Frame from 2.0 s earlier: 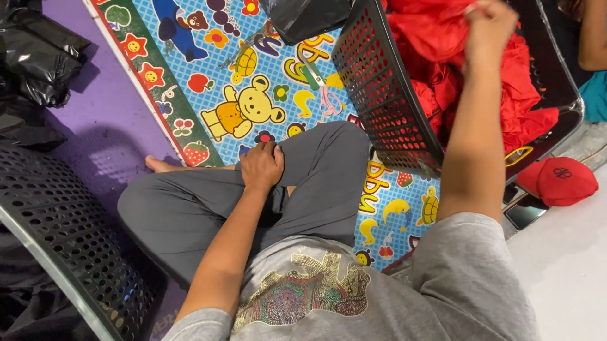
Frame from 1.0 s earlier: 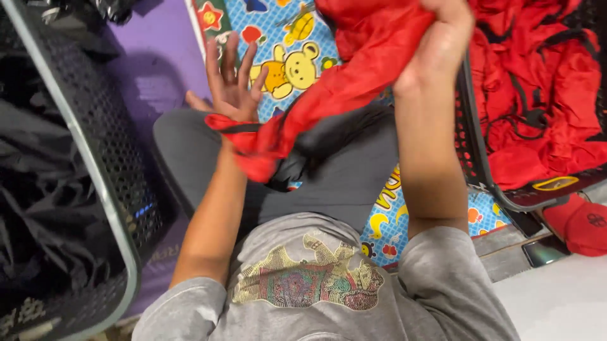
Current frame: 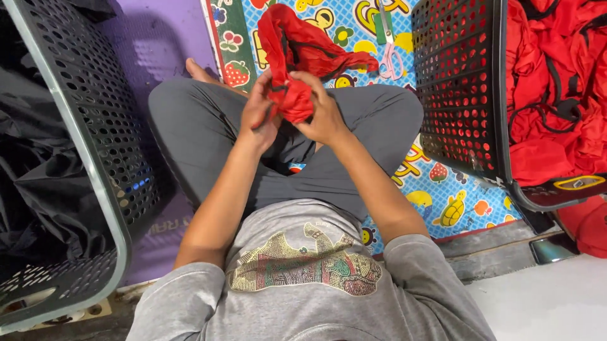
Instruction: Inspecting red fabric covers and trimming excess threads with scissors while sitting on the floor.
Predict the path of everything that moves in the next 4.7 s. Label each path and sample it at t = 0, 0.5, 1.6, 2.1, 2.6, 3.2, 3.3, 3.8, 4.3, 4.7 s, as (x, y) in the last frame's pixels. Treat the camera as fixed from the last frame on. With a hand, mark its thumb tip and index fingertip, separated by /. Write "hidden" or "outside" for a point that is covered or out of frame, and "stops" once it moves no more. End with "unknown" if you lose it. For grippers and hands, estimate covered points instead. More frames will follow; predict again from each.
red fabric cover with black elastic trim: (296, 59) (297, 59) (262, 7) outside outside outside outside outside outside outside
left hand: (281, 102)/(272, 70) (261, 72)/(260, 63) (147, 6)/outside outside outside outside outside outside outside outside
right hand: (287, 112)/(286, 83) (334, 59)/(332, 54) (358, 0)/outside outside outside outside outside outside outside outside

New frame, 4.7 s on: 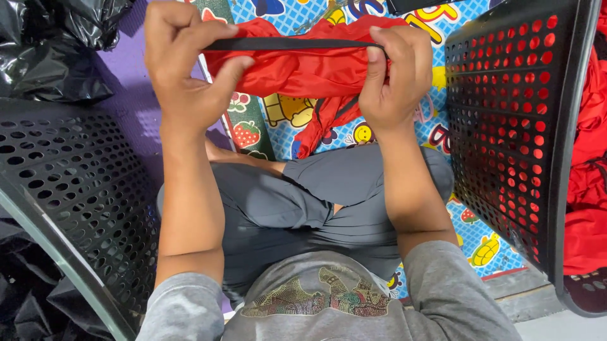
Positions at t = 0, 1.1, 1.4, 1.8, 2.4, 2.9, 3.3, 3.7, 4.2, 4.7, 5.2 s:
red fabric cover with black elastic trim: (299, 68) (299, 81) (300, 84) (302, 91) (305, 88) (303, 73) (308, 58) (292, 67) (286, 66) (291, 74) (293, 93)
left hand: (248, 55)/(233, 34) (215, 41)/(222, 56) (209, 41)/(220, 60) (264, 61)/(243, 68) (250, 54)/(232, 60) (285, 68)/(263, 73) (275, 62)/(281, 60) (220, 42)/(209, 71) (219, 42)/(186, 60) (288, 75)/(260, 70) (280, 68)/(274, 56)
right hand: (371, 46)/(371, 37) (368, 63)/(381, 28) (367, 65)/(378, 27) (348, 56)/(343, 54) (371, 45)/(364, 56) (323, 68)/(335, 35) (334, 67)/(346, 73) (353, 65)/(367, 78) (385, 53)/(386, 46) (309, 74)/(311, 76) (337, 69)/(335, 67)

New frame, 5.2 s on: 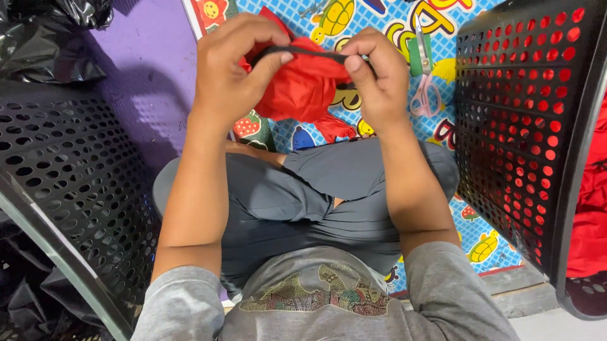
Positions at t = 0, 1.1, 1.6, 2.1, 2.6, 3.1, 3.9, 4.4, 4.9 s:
red fabric cover with black elastic trim: (299, 83) (304, 100) (303, 99) (305, 96) (301, 82) (301, 83) (288, 57) (289, 62) (295, 67)
left hand: (287, 56)/(281, 43) (283, 87)/(276, 74) (282, 82)/(274, 77) (286, 70)/(287, 69) (258, 61)/(257, 68) (251, 72)/(255, 68) (286, 56)/(279, 78) (247, 45)/(247, 74) (254, 34)/(239, 60)
right hand: (347, 59)/(344, 57) (353, 70)/(364, 50) (342, 53)/(344, 50) (335, 61)/(345, 59) (386, 35)/(393, 28) (387, 35)/(394, 30) (336, 60)/(335, 62) (371, 50)/(383, 75) (389, 52)/(398, 69)

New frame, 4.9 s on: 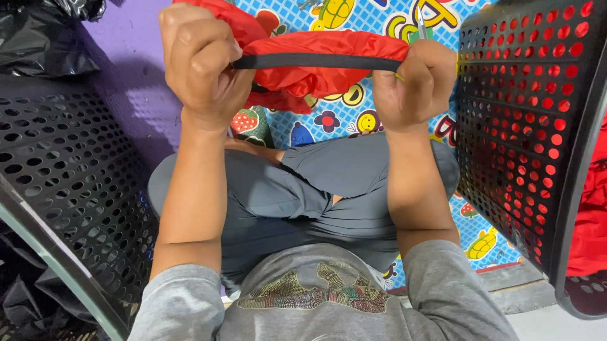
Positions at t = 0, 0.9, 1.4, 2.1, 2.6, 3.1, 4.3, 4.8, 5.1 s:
red fabric cover with black elastic trim: (294, 62) (328, 69) (311, 91) (321, 36) (316, 68) (302, 55) (319, 89) (329, 83) (326, 83)
left hand: (252, 28)/(236, 54) (274, 48)/(280, 45) (306, 77)/(309, 78) (233, 39)/outside (190, 82)/(193, 61) (157, 65)/(157, 45) (290, 57)/(300, 58) (295, 74)/(298, 51) (292, 67)/(295, 50)
right hand: (391, 47)/(400, 65) (412, 25)/(430, 21) (323, 84)/(335, 40) (417, 18)/(420, 16) (428, 10)/outside (412, 5)/outside (356, 32)/(354, 27) (366, 32)/(362, 28) (359, 32)/(356, 27)

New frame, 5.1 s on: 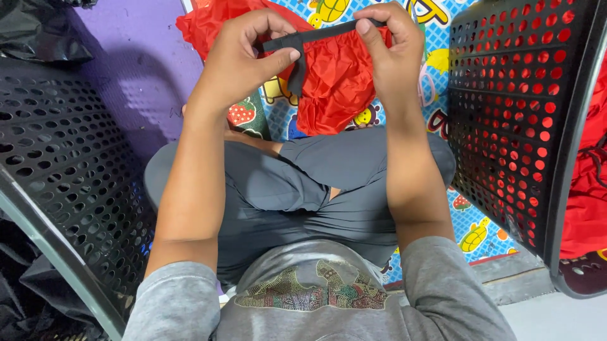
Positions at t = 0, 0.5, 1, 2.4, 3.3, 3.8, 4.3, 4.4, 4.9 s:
red fabric cover with black elastic trim: (324, 74) (321, 80) (320, 87) (314, 97) (316, 97) (319, 95) (328, 93) (331, 86) (321, 78)
pink-handled scissors: (427, 81) (427, 81) (427, 81) (427, 81) (427, 81) (427, 81) (427, 81) (424, 74) (418, 62)
left hand: (291, 58)/(293, 40) (296, 58)/(289, 25) (303, 39)/(283, 41) (311, 62)/(282, 35) (311, 64)/(306, 23) (311, 63)/(306, 24) (314, 61)/(308, 33) (311, 59)/(306, 41) (299, 45)/(295, 32)
right hand: (358, 22)/(355, 17) (351, 33)/(348, 12) (326, 40)/(326, 35) (319, 49)/(322, 51) (325, 54)/(327, 50) (346, 37)/(344, 40) (372, 29)/(365, 28) (406, 25)/(397, 20) (409, 93)/(422, 92)

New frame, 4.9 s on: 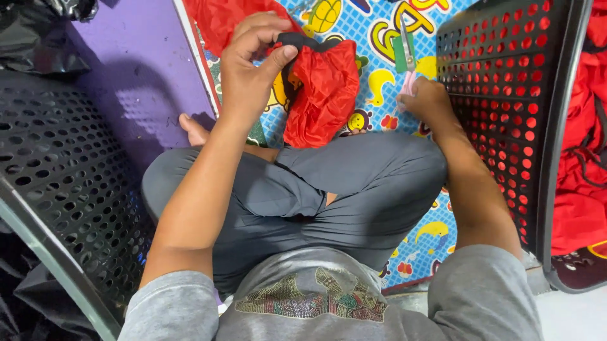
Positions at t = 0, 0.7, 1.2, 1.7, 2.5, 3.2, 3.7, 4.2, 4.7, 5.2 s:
red fabric cover with black elastic trim: (315, 83) (309, 67) (293, 41) (276, 21) (271, 19) (271, 25) (263, 24) (264, 24) (265, 35) (263, 46)
pink-handled scissors: (410, 68) (421, 73) (378, 62) (299, 83) (298, 80) (303, 84) (301, 85) (300, 84) stops
left hand: (294, 51)/(290, 39) (287, 50)/(274, 36) (252, 27)/(234, 14) (237, 26)/(216, 17) (242, 33)/(217, 28) (233, 27)/(206, 12) (231, 27)/(210, 14) (231, 29)/(211, 13) (233, 34)/(216, 13) (230, 29)/(214, 11)
right hand: (402, 99)/(414, 98) (417, 104)/(424, 101) (341, 99)/(372, 65) (313, 124)/(320, 102) (313, 118)/(315, 104) (315, 124)/(323, 103) (316, 124)/(321, 104) (312, 121)/(320, 103) stops

